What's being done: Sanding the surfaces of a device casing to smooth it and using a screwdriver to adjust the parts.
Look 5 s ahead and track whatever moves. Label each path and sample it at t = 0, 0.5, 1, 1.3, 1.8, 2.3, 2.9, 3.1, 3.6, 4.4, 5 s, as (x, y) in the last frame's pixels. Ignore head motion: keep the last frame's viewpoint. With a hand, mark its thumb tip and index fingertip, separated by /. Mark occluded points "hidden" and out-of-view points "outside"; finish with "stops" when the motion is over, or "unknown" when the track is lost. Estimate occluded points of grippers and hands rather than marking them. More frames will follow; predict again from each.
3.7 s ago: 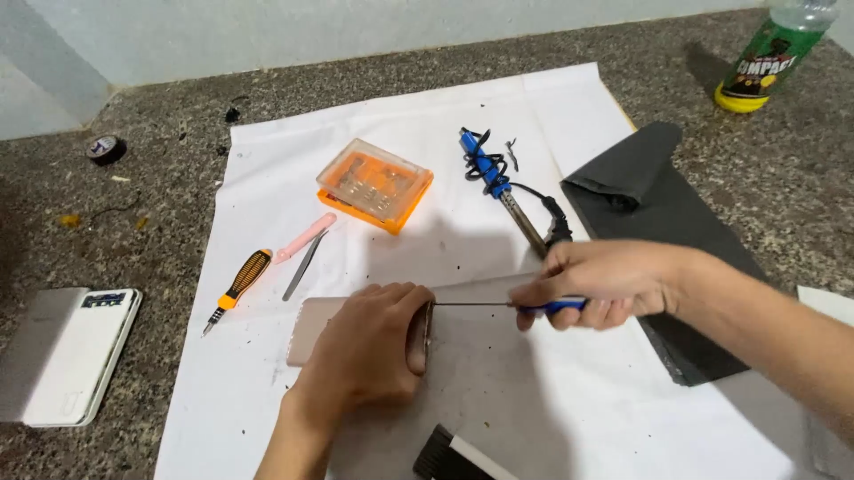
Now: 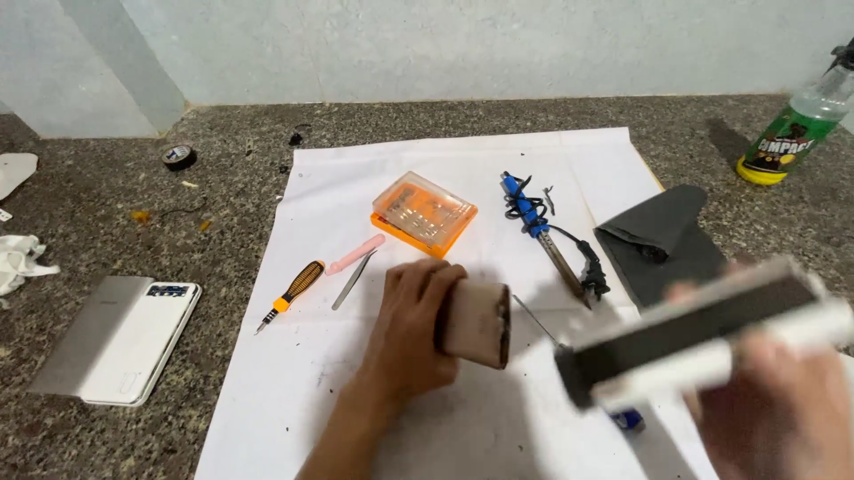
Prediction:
pink metal device casing: (464, 320) (465, 343) (462, 348) (460, 328) (458, 330) (454, 326) (451, 325) (446, 318) (447, 329) stops
white and black rectangular block: (701, 336) (629, 339) (634, 371) (614, 330) (592, 351) (594, 327) (551, 373) (556, 347) (554, 382) (578, 329) (575, 329)
left hand: (440, 344)/(462, 278) (456, 360)/(486, 295) (456, 340)/(486, 307) (444, 330)/(476, 300) (447, 329)/(472, 300) (463, 313)/(478, 305) (464, 306)/(474, 298) (457, 310)/(472, 292) (464, 306)/(475, 298) (472, 301)/(481, 297) (460, 309)/(470, 304)
right hand: (727, 362)/(719, 292) (629, 339)/(643, 298) (653, 354)/(669, 323) (617, 344)/(631, 309) (596, 368)/(616, 339) (589, 342)/(593, 333) (566, 363)/(592, 334) (568, 350)/(595, 316) (562, 379)/(584, 336) (567, 332)/(599, 310) (552, 365)/(540, 393)

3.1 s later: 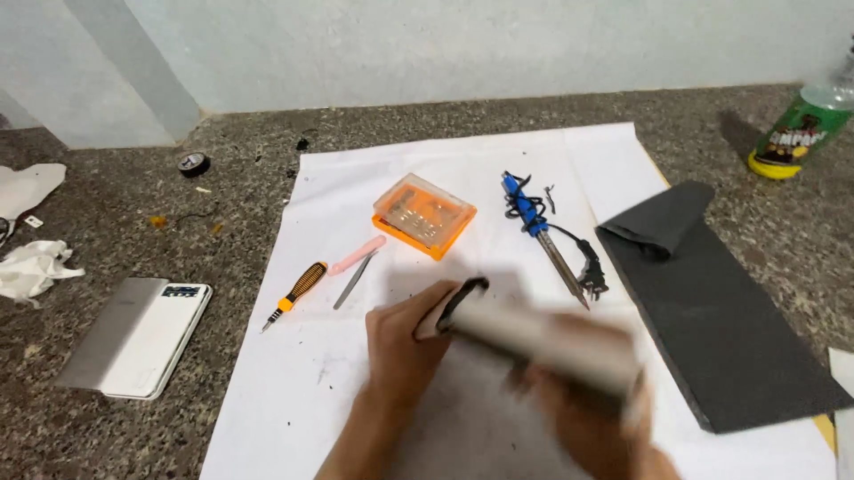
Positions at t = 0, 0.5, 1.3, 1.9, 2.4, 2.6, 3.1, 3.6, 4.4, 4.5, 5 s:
pink metal device casing: (435, 315) (435, 325) (443, 319) (438, 321) (434, 323) (436, 328) (439, 324) (444, 332) stops
white and black rectangular block: (540, 344) (537, 378) (564, 326) (562, 327) (554, 348) (561, 337) (559, 363) (567, 365) (539, 385) (573, 328) (572, 340)
left hand: (447, 307)/(459, 290) (452, 303)/(462, 295) (460, 298)/(467, 294) (448, 306)/(457, 301) (461, 310)/(462, 304) stops
right hand: (553, 346)/(579, 313) (542, 375)/(565, 333) (553, 329)/(585, 307) (536, 362)/(525, 389) (551, 356)/(564, 326) (563, 338)/(584, 312) (553, 367)/(576, 345) (565, 368)/(583, 344) (601, 430)/(554, 378) (558, 361)/(558, 370) (560, 357)/(574, 334)

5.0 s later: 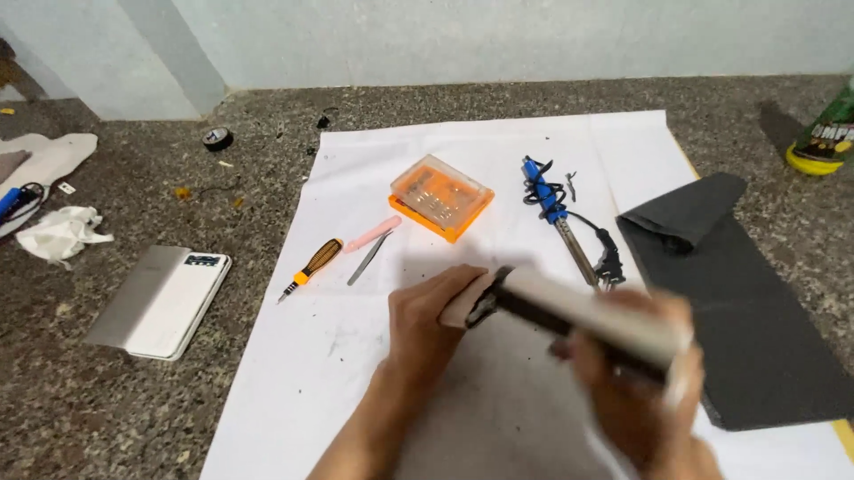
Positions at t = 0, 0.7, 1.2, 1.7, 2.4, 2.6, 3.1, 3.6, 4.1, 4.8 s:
pink metal device casing: (460, 303) (454, 305) (453, 304) (453, 298) (455, 296) (458, 300) (445, 301) (455, 299) (455, 299) (484, 315)
white and black rectangular block: (587, 324) (577, 337) (572, 349) (567, 345) (590, 320) (591, 329) (553, 346) (563, 347) (568, 339) (682, 302)
left hand: (479, 282)/(482, 278) (481, 286)/(483, 277) (478, 284)/(484, 281) (479, 278)/(483, 278) (476, 280)/(480, 279) (481, 282)/(487, 283) (463, 289)/(475, 279) (483, 285)/(485, 281) (471, 287)/(484, 278) (491, 316)/(498, 284)
right hand: (573, 340)/(590, 318) (570, 345)/(590, 314) (572, 355)/(589, 322) (561, 353)/(563, 341) (568, 349)/(597, 324) (577, 350)/(591, 339) (551, 375)/(566, 327) (562, 367)/(580, 326) (563, 361)/(580, 318) (697, 285)/(686, 277)

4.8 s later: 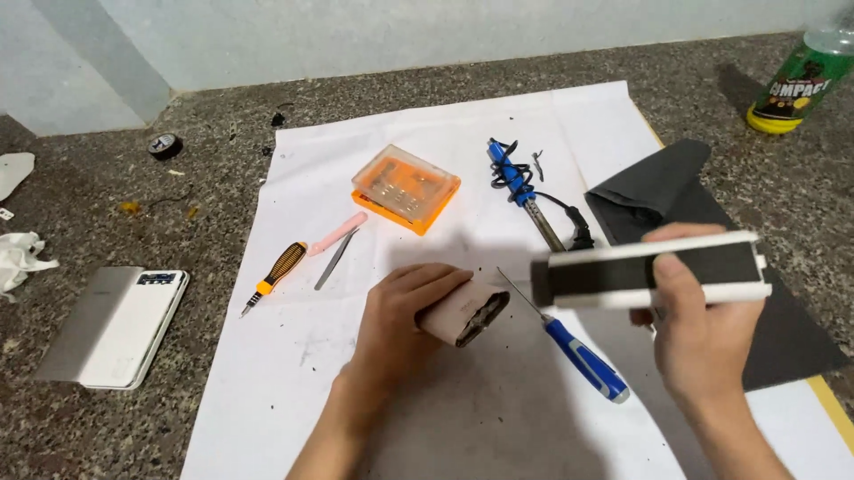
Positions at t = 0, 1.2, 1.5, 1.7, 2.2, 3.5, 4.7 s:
pink metal device casing: (456, 309) (440, 310) (440, 307) (442, 307) (449, 314) (437, 317) (432, 303)
white and black rectangular block: (650, 273) (582, 328) (542, 377) (563, 353) (590, 329) (572, 350) (555, 342)
left hand: (464, 310)/(467, 276) (464, 302)/(463, 280) (459, 308)/(462, 283) (462, 308)/(465, 287) (470, 295)/(471, 291) (457, 307)/(465, 294) (451, 293)/(451, 276)
right hand: (662, 254)/(651, 247) (579, 333)/(590, 298) (548, 386)/(552, 352) (563, 361)/(576, 324) (581, 338)/(596, 313) (561, 368)/(576, 334) (538, 352)/(559, 315)

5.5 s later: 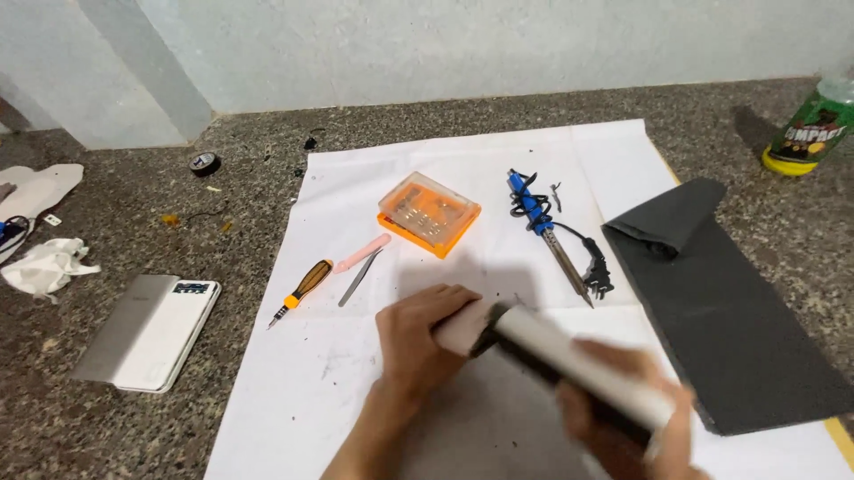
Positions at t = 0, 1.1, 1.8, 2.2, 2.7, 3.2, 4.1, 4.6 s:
pink metal device casing: (460, 327) (453, 329) (464, 321) (456, 332) (430, 296) (451, 311) (474, 301) (483, 297)
white and black rectangular block: (579, 375) (560, 386) (599, 338) (572, 383) (607, 346) (619, 382) (613, 311) (628, 313)
left hand: (480, 315)/(479, 305) (481, 307)/(478, 305) (472, 316)/(472, 293) (473, 325)/(474, 298) (404, 271)/(456, 263) (398, 270)/(467, 279) (470, 318)/(411, 311) (486, 308)/(489, 280)
right hand: (565, 386)/(580, 348) (570, 381)/(573, 358) (586, 359)/(597, 331) (569, 390)/(585, 349) (616, 335)/(613, 319) (617, 391)/(626, 352) (615, 299)/(613, 304) (638, 294)/(632, 302)

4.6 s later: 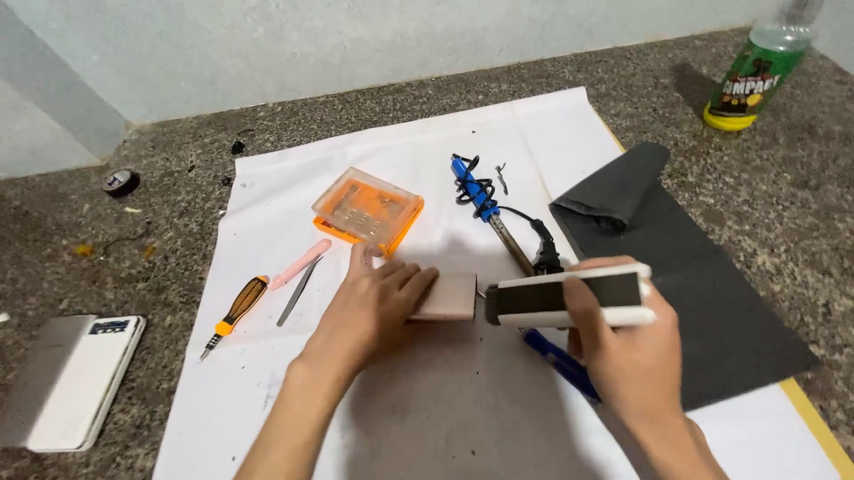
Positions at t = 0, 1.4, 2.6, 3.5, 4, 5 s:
pink metal device casing: (424, 296) (389, 361) (387, 345) (376, 344) (375, 351) (384, 356)
white and black rectangular block: (568, 297) (538, 383) (527, 336) (490, 371) (498, 371) (518, 392)
left hand: (429, 307)/(428, 277) (415, 329)/(415, 320) (391, 318)/(406, 320) (386, 316)/(400, 314) (387, 318)/(398, 317) (405, 322)/(416, 318)
right hand: (575, 277)/(572, 284) (534, 394)/(548, 350) (518, 355)/(526, 333) (484, 379)/(495, 334) (500, 373)/(508, 326) (519, 396)/(529, 337)

